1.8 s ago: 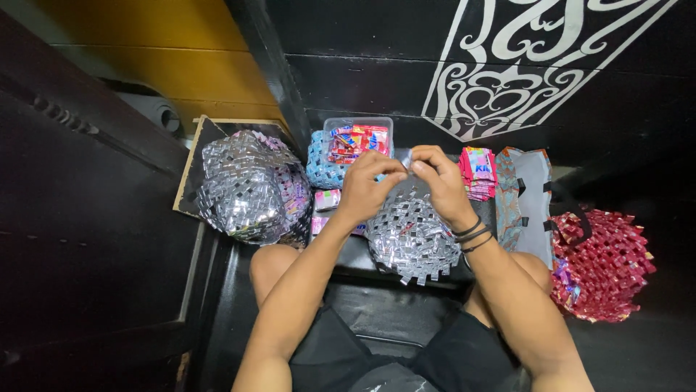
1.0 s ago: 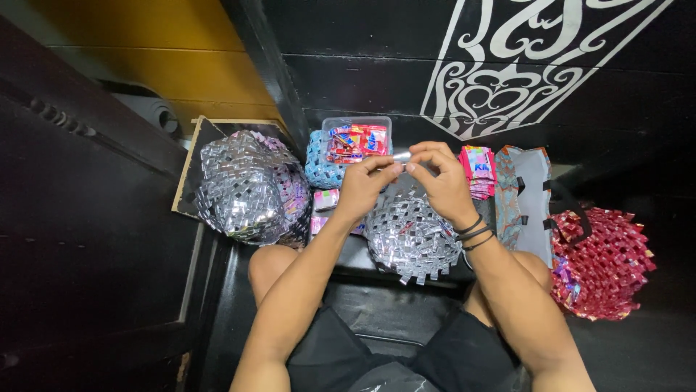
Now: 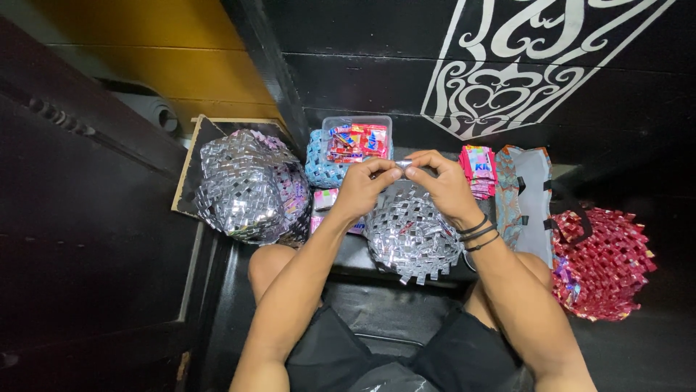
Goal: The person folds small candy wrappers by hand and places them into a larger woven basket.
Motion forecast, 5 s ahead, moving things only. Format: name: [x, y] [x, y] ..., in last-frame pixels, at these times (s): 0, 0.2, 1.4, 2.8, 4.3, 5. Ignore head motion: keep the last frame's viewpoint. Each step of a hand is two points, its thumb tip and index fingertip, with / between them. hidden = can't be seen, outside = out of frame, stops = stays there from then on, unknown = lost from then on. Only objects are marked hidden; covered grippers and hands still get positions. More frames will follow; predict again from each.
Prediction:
left hand: [402, 172]/[401, 169] [402, 175]/[400, 170] [403, 168]/[401, 163] [404, 181]/[397, 157] [400, 171]/[400, 152] [401, 171]/[397, 157]
right hand: [406, 172]/[408, 169] [405, 173]/[409, 171] [408, 168]/[410, 166] [411, 171]/[415, 174] [414, 182]/[418, 183] [411, 168]/[415, 151]

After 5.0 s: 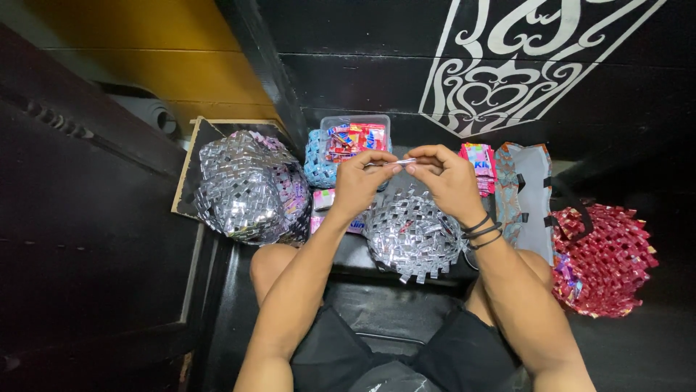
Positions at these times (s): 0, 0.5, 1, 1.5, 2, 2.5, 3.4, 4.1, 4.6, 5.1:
right hand: [408, 167]/[412, 149] [411, 165]/[411, 153] [412, 164]/[412, 153] [408, 167]/[410, 152] [409, 166]/[410, 153] [406, 166]/[410, 150] [410, 169]/[410, 161] [409, 164]/[406, 159] [406, 165]/[404, 159] [411, 165]/[411, 166]

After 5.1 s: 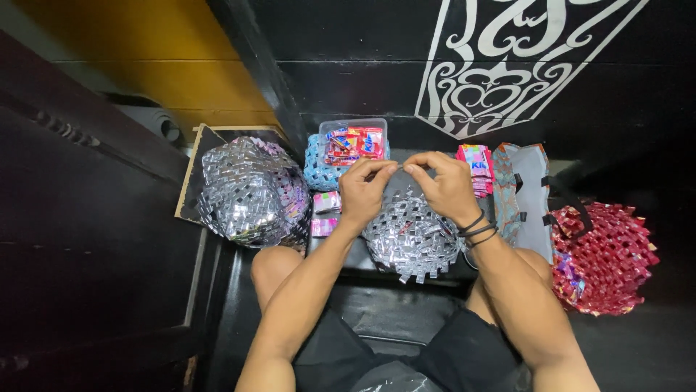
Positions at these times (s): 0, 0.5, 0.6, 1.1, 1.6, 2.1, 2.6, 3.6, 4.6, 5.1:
silver foil wrapper strip: [400, 166] [400, 161] [399, 161] [402, 168] [400, 163] [401, 166] [401, 170] [441, 201] hidden hidden
left hand: [394, 165]/[394, 162] [391, 162]/[392, 160] [391, 163]/[389, 160] [399, 168]/[398, 164] [391, 163]/[390, 160] [398, 170]/[397, 163] [396, 174]/[394, 167] [314, 156]/[315, 149] [325, 156]/[324, 147] [351, 155]/[350, 146]
right hand: [406, 165]/[406, 165] [411, 161]/[409, 165] [411, 161]/[410, 164] [406, 169]/[407, 166] [412, 166]/[412, 165] [406, 168]/[407, 168] [407, 169]/[407, 170] [441, 200]/[441, 198] [384, 150]/[388, 146] [394, 151]/[402, 143]

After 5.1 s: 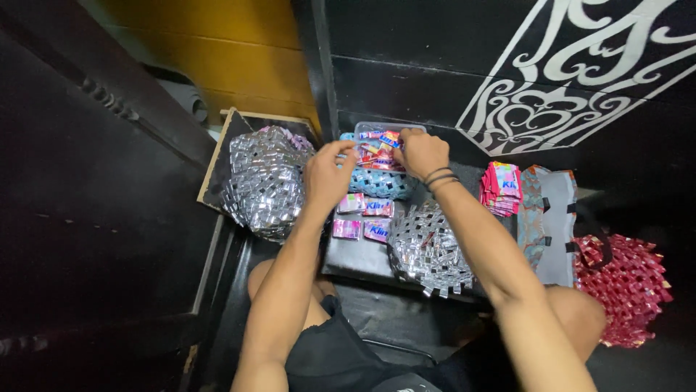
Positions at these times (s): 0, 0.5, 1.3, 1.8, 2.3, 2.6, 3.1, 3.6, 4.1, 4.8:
red and blue printed wrapper: [391, 139] [399, 174] [401, 178] [416, 180] [406, 181] [408, 184] [395, 182] [400, 183] [415, 174] [411, 169]
left hand: [356, 155]/[354, 146] [390, 177]/[397, 165] [401, 185]/[397, 178] [411, 191]/[406, 181] [397, 180]/[399, 176] [397, 181]/[402, 177] [385, 176]/[396, 164] [392, 173]/[396, 172] [405, 175]/[403, 168] [406, 173]/[401, 172]
right hand: [396, 151]/[404, 142] [411, 181]/[413, 172] [408, 191]/[413, 185] [416, 177]/[427, 175] [408, 186]/[412, 176] [403, 189]/[414, 172] [398, 193]/[404, 175] [405, 185]/[405, 181] [422, 174]/[422, 172] [409, 180]/[415, 176]

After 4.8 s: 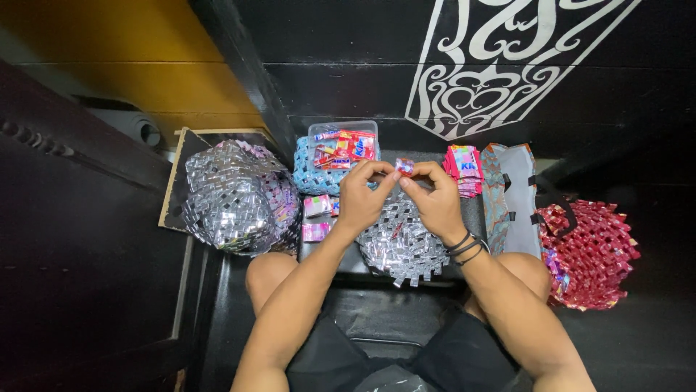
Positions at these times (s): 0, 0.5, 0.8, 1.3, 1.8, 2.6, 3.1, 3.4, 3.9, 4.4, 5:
left hand: [399, 172]/[394, 171] [400, 175]/[395, 173] [402, 176]/[398, 174] [406, 182]/[395, 165] [406, 188]/[395, 184] [409, 187]/[404, 179] [407, 180]/[405, 171] [401, 176]/[399, 171] [394, 174]/[391, 174] [402, 180]/[399, 178] [409, 186]/[401, 175]

